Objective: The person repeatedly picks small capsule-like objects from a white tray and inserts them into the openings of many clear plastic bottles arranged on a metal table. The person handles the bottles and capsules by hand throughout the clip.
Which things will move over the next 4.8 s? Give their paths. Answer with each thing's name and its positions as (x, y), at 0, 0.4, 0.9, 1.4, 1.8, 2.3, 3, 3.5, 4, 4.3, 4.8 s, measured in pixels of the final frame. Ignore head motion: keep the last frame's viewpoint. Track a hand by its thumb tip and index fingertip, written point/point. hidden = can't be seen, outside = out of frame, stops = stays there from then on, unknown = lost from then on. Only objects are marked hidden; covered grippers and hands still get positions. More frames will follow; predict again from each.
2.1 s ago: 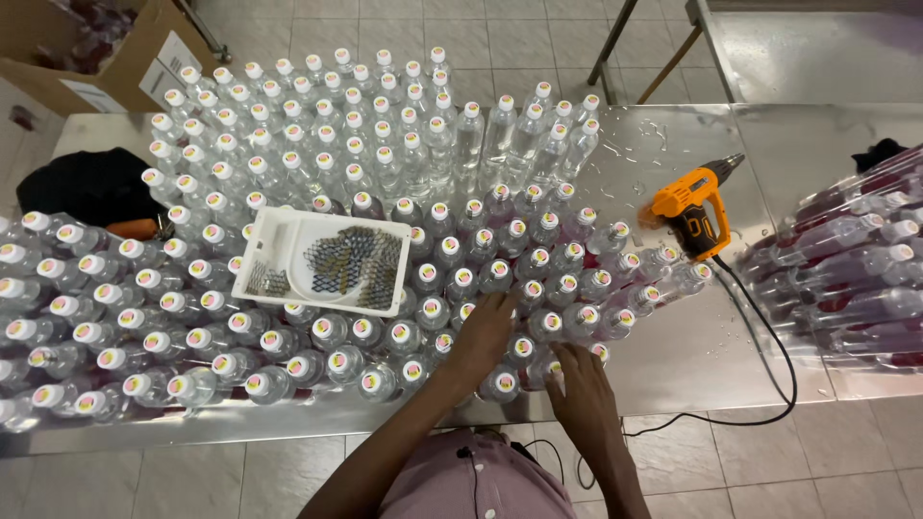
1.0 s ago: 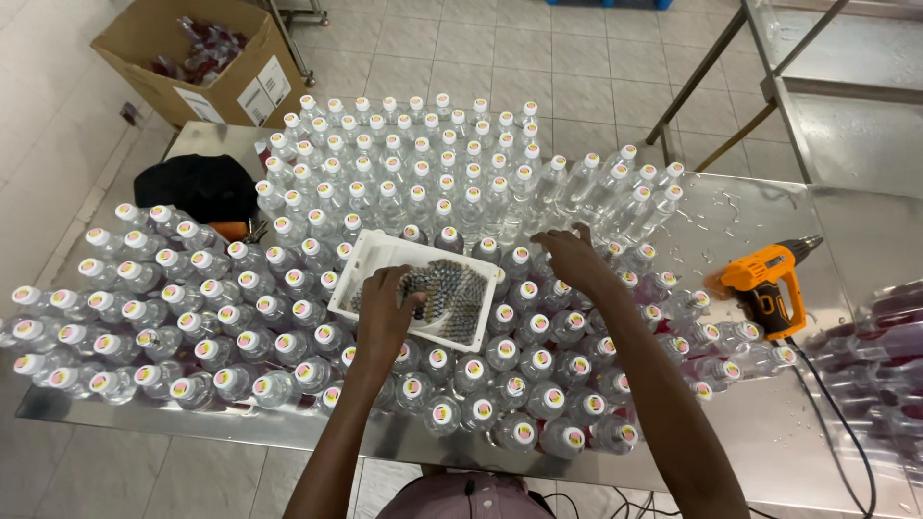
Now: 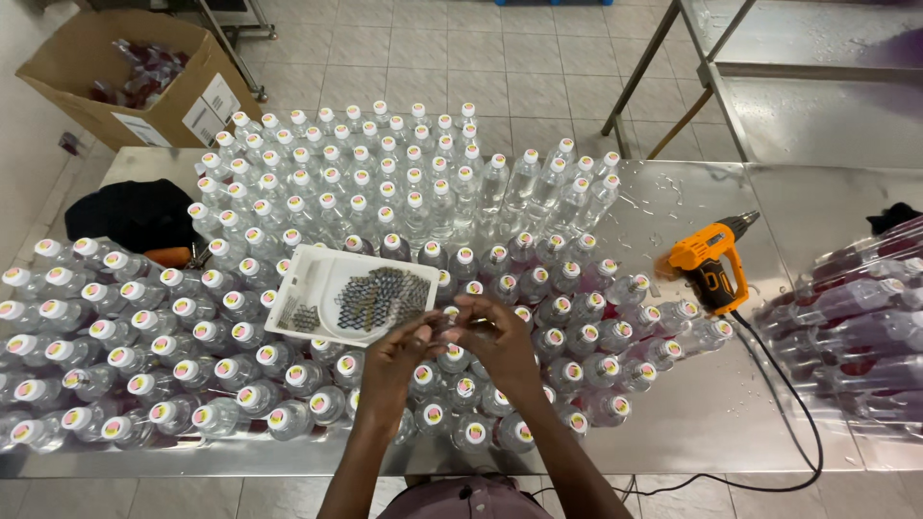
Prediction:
white plastic tray: (353, 298) (353, 298) (353, 298) (353, 298) (353, 298) (354, 294) (176, 339) (154, 334) stops
clear plastic cap seal: (441, 329) (481, 344) (488, 385) (485, 251) (462, 242) (467, 248) hidden hidden hidden hidden hidden
clear plastic cap seal: hidden hidden hidden hidden hidden hidden hidden hidden hidden (122, 332) (295, 341)
left hand: (431, 332)/(438, 312) (470, 362)/(465, 334) (481, 391)/(480, 354) (383, 367)/(351, 342) (342, 344)/(296, 336) (345, 327)/(295, 330) (152, 381)/(115, 373) (120, 372)/(53, 386) (159, 340)/(155, 322) (112, 338)/(111, 324) (276, 346)/(277, 327)
right hand: (447, 331)/(455, 303) (485, 344)/(489, 331) (487, 391)/(490, 361) (480, 249)/(484, 240) (460, 240)/(455, 235) (464, 257)/(466, 236) (463, 266)/(461, 230) (494, 304)/(484, 260) (489, 361)/(485, 320) (450, 382)/(446, 347) (302, 353)/(317, 331)

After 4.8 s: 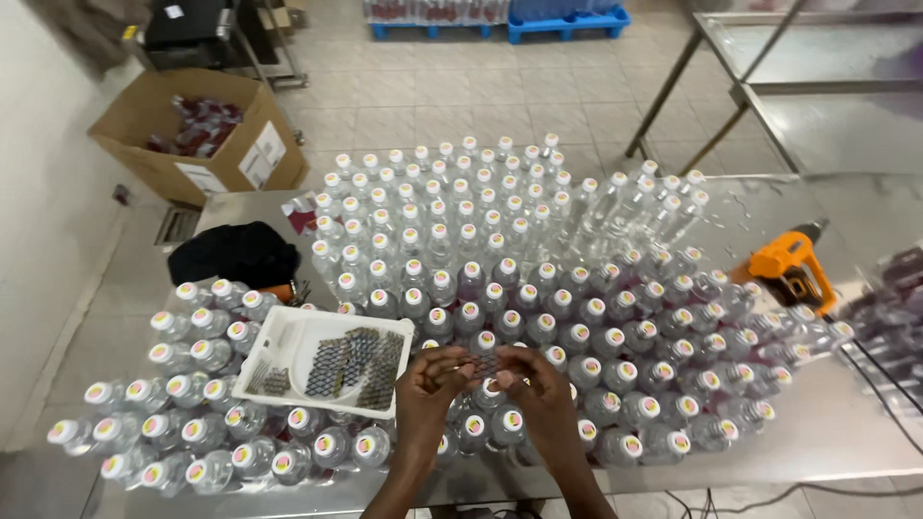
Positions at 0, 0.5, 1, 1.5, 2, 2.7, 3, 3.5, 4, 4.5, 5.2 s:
clear plastic cap seal: (485, 363) (524, 377) (559, 393) (604, 307) (600, 300) hidden hidden hidden hidden hidden hidden
clear plastic cap seal: hidden hidden hidden hidden hidden hidden hidden (315, 381) (329, 380) (341, 366) (543, 397)
left hand: (469, 369)/(461, 351) (507, 377)/(515, 364) (551, 409)/(549, 388) (528, 395)/(519, 365) (473, 419)/(464, 393) (364, 395)/(355, 378) (315, 387)/(304, 360) (323, 384)/(307, 366) (307, 377)/(309, 373) (338, 361)/(334, 355) (550, 418)/(534, 375)
right hand: (500, 374)/(499, 353) (533, 390)/(538, 367) (572, 404)/(574, 389) (604, 312)/(602, 306) (604, 296)/(594, 291) (594, 311)/(584, 301) (593, 320)/(584, 303) (602, 322)/(585, 307) (605, 317)/(582, 293) (579, 335)/(572, 308) (557, 398)/(548, 391)

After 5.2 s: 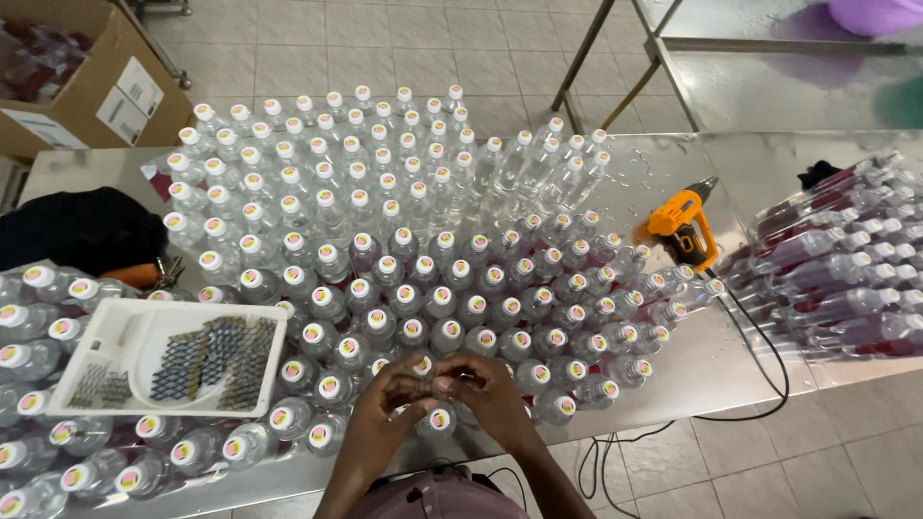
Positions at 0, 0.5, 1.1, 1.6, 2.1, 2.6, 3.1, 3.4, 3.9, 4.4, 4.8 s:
clear plastic cap seal: (428, 381) (485, 350) (518, 293) (515, 302) (527, 304) hidden hidden hidden hidden hidden hidden
clear plastic cap seal: hidden hidden hidden hidden hidden hidden hidden (148, 369) (147, 375) (415, 386) (442, 401)
left hand: (434, 402)/(422, 356) (440, 390)/(436, 351) (371, 400)/(367, 372) (355, 402)/(355, 378) (324, 407)/(328, 381) (181, 384)/(162, 360) (163, 375)/(145, 364) (138, 371)/(137, 359) (150, 366)/(121, 353) (410, 376)/(404, 381) (443, 412)/(436, 375)
right hand: (440, 382)/(433, 374) (482, 356)/(488, 349) (518, 292)/(511, 281) (516, 302)/(512, 291) (521, 313)/(514, 295) (511, 325)/(504, 293) (524, 339)/(524, 316) (526, 348)/(527, 323) (522, 354)/(518, 326) (420, 391)/(426, 373) (445, 413)/(446, 402)

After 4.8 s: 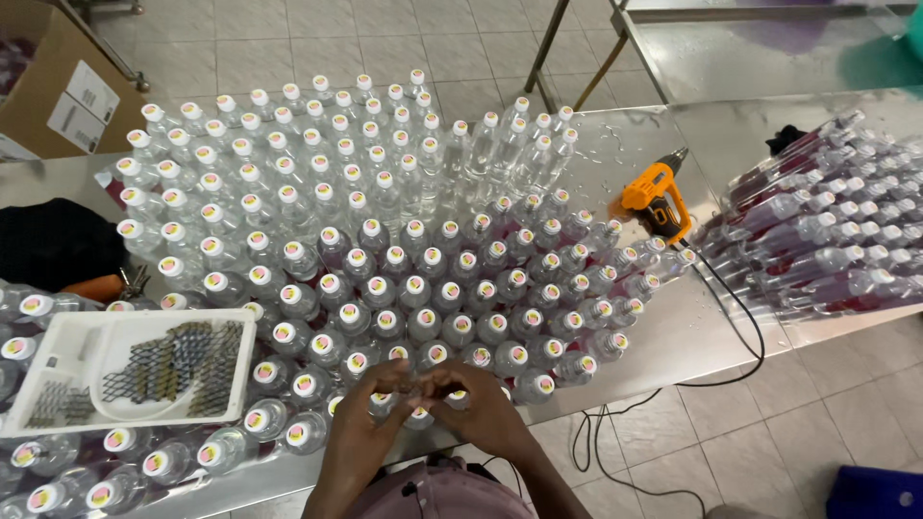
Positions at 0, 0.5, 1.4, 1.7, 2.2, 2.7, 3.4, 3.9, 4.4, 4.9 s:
clear plastic cap seal: (415, 389) (437, 383) (501, 306) (500, 310) (498, 324) (497, 326) hidden hidden hidden hidden
clear plastic cap seal: hidden hidden hidden hidden hidden hidden hidden (130, 384) (214, 357) (433, 396)
left hand: (417, 401)/(408, 365) (425, 388)/(424, 378) (404, 401)/(410, 386) (417, 396)/(423, 381) (415, 394)/(420, 382) (370, 397)/(378, 383) (110, 395)/(104, 375) (123, 389)/(109, 367) (239, 376)/(181, 327) (436, 414)/(429, 360)
right hand: (418, 401)/(419, 390) (442, 387)/(454, 366) (506, 309)/(499, 296) (507, 312)/(498, 297) (500, 341)/(499, 319) (496, 338)/(493, 321) (504, 341)/(490, 321) (532, 335)/(525, 311) (459, 373)/(459, 341) (442, 407)/(437, 386)

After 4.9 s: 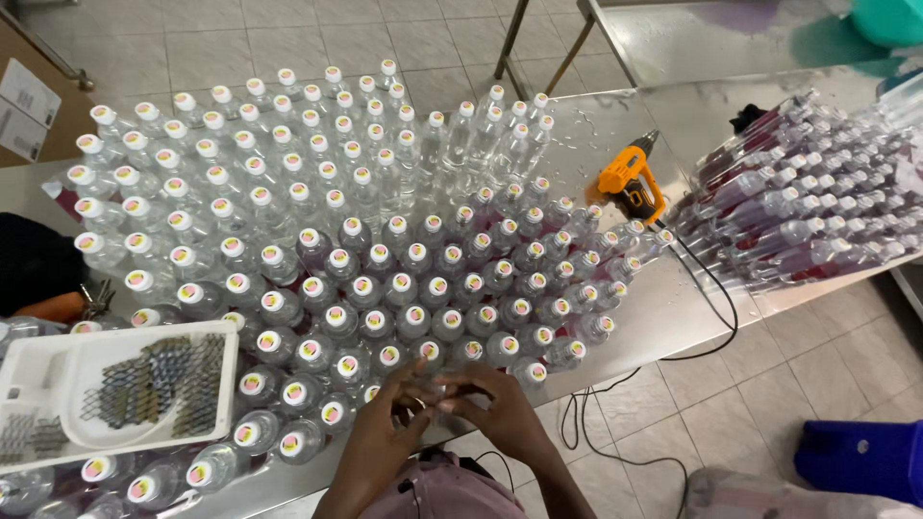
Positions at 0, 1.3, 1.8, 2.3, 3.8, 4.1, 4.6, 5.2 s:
clear plastic cap seal: (431, 391) (508, 341) (511, 342) (510, 345) hidden hidden hidden hidden
clear plastic cap seal: hidden hidden hidden hidden hidden (69, 401) (373, 393) (550, 374)
left hand: (435, 409)/(423, 356) (482, 387)/(475, 352) (515, 364)/(485, 324) (518, 365)/(491, 326) (91, 414)/(86, 395) (66, 407)/(64, 389) (365, 430)/(370, 396) (414, 414)/(430, 398)
right hand: (441, 401)/(434, 381) (516, 332)/(508, 322) (518, 330)/(511, 322) (517, 346)/(512, 336) (514, 372)/(511, 345) (471, 394)/(473, 369) (365, 414)/(376, 387) (548, 379)/(565, 369)

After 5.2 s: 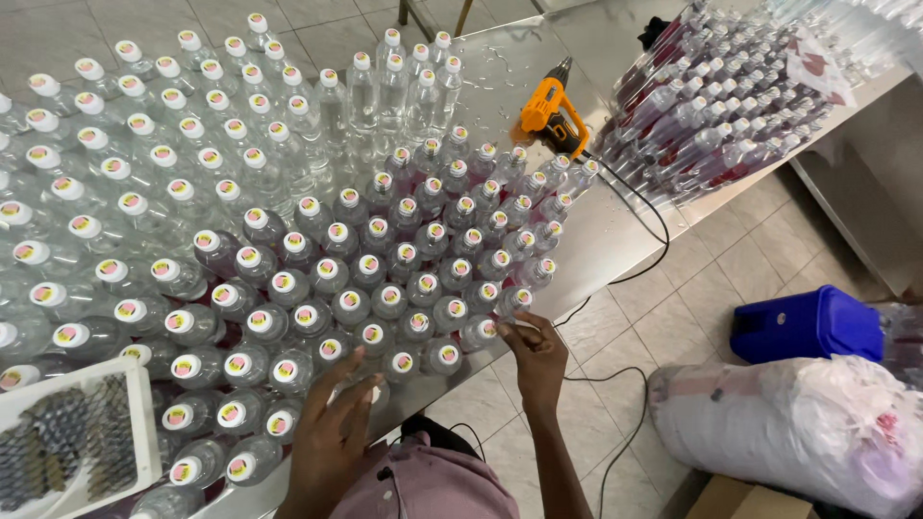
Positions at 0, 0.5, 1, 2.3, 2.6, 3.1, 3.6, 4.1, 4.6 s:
left hand: (366, 397)/(379, 376) (394, 383)/(406, 365) (424, 383)/(433, 366) (484, 330)/(479, 305) (492, 329)/(488, 306) (483, 326)/(478, 310) (494, 347)/(486, 321) (494, 348)/(488, 335) (483, 339)/(477, 310)
right hand: (499, 328)/(513, 315) (490, 321)/(487, 308) (499, 325)/(493, 311) (499, 316)/(504, 302) (502, 316)/(503, 299) (512, 319)/(510, 300) (499, 346)/(509, 329) (499, 346)/(513, 330) (500, 316)/(507, 306)

